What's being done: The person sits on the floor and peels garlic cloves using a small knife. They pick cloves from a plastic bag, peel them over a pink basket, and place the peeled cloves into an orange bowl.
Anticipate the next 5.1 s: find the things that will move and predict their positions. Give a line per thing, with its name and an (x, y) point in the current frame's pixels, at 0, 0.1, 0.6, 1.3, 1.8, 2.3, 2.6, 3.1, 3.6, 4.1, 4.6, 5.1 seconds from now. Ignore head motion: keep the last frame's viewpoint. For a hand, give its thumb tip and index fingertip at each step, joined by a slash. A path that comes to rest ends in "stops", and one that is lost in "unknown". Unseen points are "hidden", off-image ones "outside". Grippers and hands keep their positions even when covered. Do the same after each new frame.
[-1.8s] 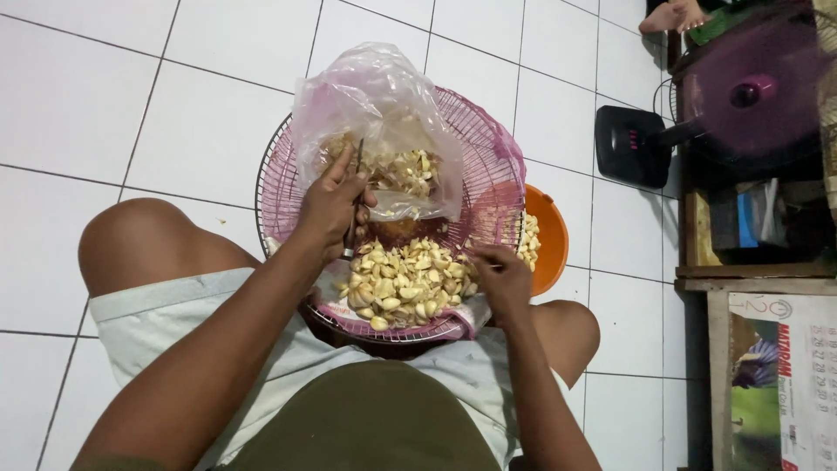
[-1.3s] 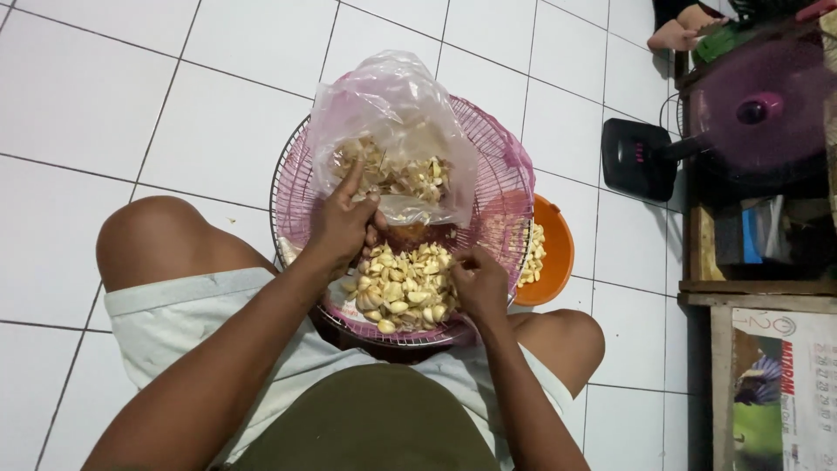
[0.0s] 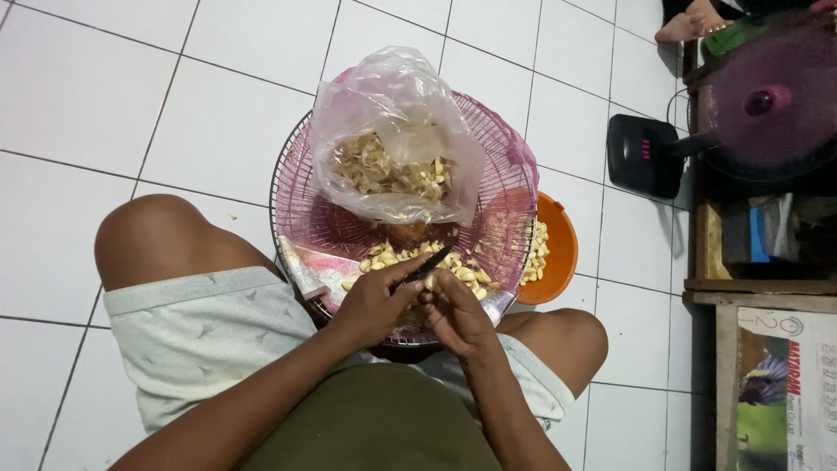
small dark knife: (426, 266) (427, 266) (434, 282) (417, 265) (409, 259) (399, 190) (416, 244) (444, 277) (433, 265) (421, 254) (397, 182) (412, 218)
garlic clove: hidden hidden hidden hidden hidden hidden (471, 262) (451, 289) (443, 269) (443, 274) hidden hidden
left hand: (423, 289)/(432, 256) (421, 285)/(430, 255) (423, 306)/(427, 266) (408, 284)/(415, 260) (405, 276)/(412, 252) (396, 212)/(374, 164) (417, 265)/(426, 227) (429, 293)/(443, 259) (424, 281)/(433, 259) (420, 263)/(426, 240) (391, 206)/(352, 169) (405, 245)/(397, 207)
right hand: (440, 275)/(431, 279) (434, 281)/(430, 278) (443, 278)/(434, 259) (430, 287)/(433, 265) (445, 294)/(447, 257) (460, 284)/(458, 273) (477, 264)/(472, 252) (456, 273)/(452, 269) (446, 278)/(445, 267) (447, 281)/(448, 254) (510, 259)/(507, 241) (466, 269)/(466, 256)

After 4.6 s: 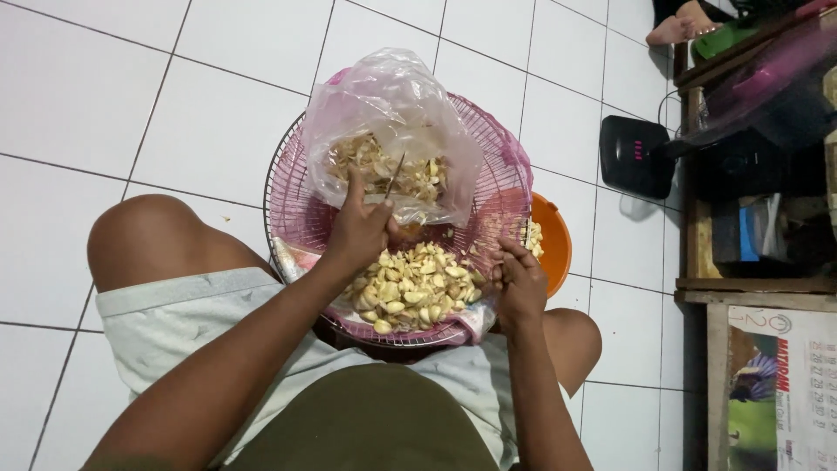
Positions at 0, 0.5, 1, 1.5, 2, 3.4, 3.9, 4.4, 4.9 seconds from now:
small dark knife: (392, 181) (408, 217) (440, 272) (427, 265) (412, 199) (446, 305) (436, 221) (397, 200) (392, 250)
garlic clove: hidden (465, 260) (457, 270) (438, 274) hidden hidden hidden hidden hidden
left hand: (387, 205)/(348, 168) (401, 244)/(393, 206) (432, 298)/(442, 257) (419, 284)/(429, 262) (403, 216)/(390, 180) (434, 327)/(447, 285) (427, 253)/(433, 227) (400, 230)/(402, 201) (382, 269)/(396, 239)
right hand: (506, 258)/(503, 240) (462, 268)/(462, 255) (453, 270)/(452, 262) (435, 278)/(440, 267) (545, 246)/(566, 226) (449, 296)/(454, 293) (538, 268)/(550, 263) (435, 261)/(437, 254) (434, 266)/(435, 256)

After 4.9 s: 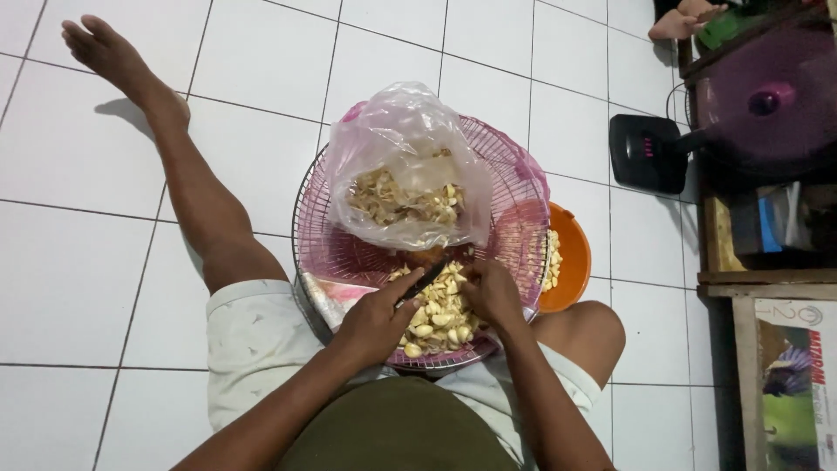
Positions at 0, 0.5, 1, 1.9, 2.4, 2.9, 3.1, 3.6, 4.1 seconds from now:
small dark knife: (421, 283) (434, 304) (441, 295) (438, 295) (470, 298) (451, 292) (439, 286) (442, 295) (456, 300)
garlic clove: hidden hidden hidden hidden hidden hidden hidden (470, 277) (462, 296)
left hand: (413, 303)/(423, 271) (425, 326)/(431, 287) (433, 316)/(444, 284) (432, 316)/(437, 277) (457, 326)/(467, 289) (446, 311)/(454, 281) (434, 302)/(440, 270) (436, 320)/(443, 282) (452, 323)/(456, 286)
right hand: (459, 290)/(459, 279) (469, 290)/(459, 270) (465, 298)/(459, 287) (478, 287)/(472, 277) (469, 307)/(470, 293) (551, 262)/(572, 250) (498, 275)/(498, 265) (471, 278)/(474, 268) (463, 292)/(464, 288)

